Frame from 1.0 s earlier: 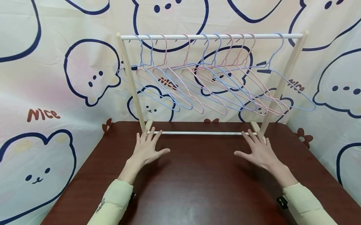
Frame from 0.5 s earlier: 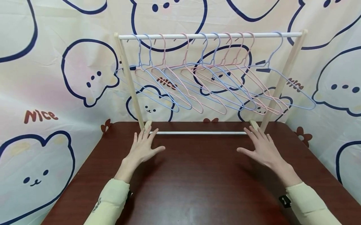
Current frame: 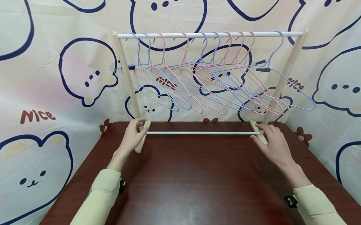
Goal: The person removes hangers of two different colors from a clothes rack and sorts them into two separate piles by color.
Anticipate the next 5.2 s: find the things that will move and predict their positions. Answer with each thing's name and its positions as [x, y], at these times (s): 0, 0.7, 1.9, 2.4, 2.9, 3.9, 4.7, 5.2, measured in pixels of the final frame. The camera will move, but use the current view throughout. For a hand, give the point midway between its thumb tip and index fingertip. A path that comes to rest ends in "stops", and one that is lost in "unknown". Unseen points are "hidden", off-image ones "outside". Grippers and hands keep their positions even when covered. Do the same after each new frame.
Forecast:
blue wire hanger: [272, 79] [272, 79] [272, 79] [272, 79] [271, 80] [272, 77] [278, 83] [280, 98]
left hand: [143, 124] [133, 112] stops
right hand: [251, 132] [266, 125] [301, 110] [299, 102] [296, 102] [298, 100] [302, 109] [303, 122]

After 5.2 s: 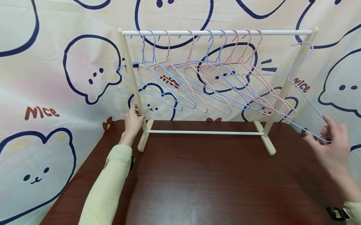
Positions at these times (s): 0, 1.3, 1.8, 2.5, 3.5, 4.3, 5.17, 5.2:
blue wire hanger: [287, 98] [292, 114] [289, 120] [270, 138] [249, 157] [247, 163] stops
right hand: [311, 123] [322, 145] [320, 148] [305, 159] [282, 175] [281, 181] [280, 184] [280, 184]

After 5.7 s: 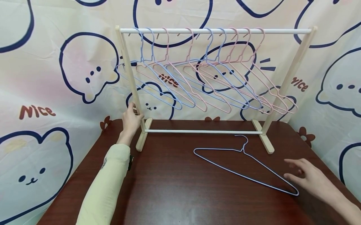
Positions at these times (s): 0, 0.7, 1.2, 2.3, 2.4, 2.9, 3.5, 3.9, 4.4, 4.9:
pink wire hanger: [259, 76] [259, 76] [259, 76] [255, 78] [255, 78] [258, 78] [272, 74] [269, 86] [260, 101] [245, 121]
right hand: [280, 167] [287, 129] [283, 114] [274, 103] [274, 103] [278, 103] [291, 103] [291, 113] [280, 129] [265, 141]

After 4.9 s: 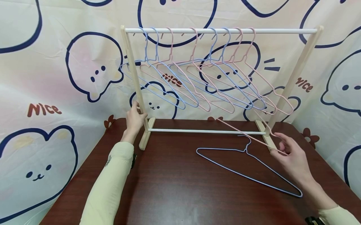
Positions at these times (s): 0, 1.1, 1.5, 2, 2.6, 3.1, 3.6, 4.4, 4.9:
pink wire hanger: [249, 121] [202, 150] [192, 157] [188, 159] [183, 165] stops
right hand: [269, 142] [234, 164] [223, 170] [216, 175] [209, 181] [212, 178] [224, 156] [249, 129] [268, 111]

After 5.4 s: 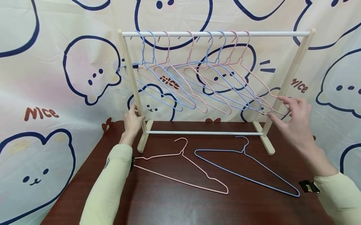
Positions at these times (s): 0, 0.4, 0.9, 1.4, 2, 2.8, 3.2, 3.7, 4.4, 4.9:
pink wire hanger: [248, 79] [248, 79] [246, 79] [246, 80] [254, 74] [260, 89] [254, 102] [243, 120] [209, 134] [197, 147]
right hand: [270, 107] [264, 109] [267, 103] [267, 101] [274, 99] [280, 115] [272, 125] [256, 138] [235, 152] [223, 162]

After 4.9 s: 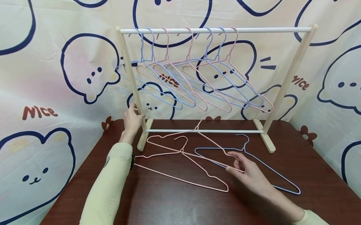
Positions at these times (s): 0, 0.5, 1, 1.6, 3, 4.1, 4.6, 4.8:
pink wire hanger: [196, 145] [186, 156] [183, 162] stops
right hand: [223, 161] [212, 169] [209, 174] [211, 180] [238, 134] [260, 106] [255, 100] [254, 99]

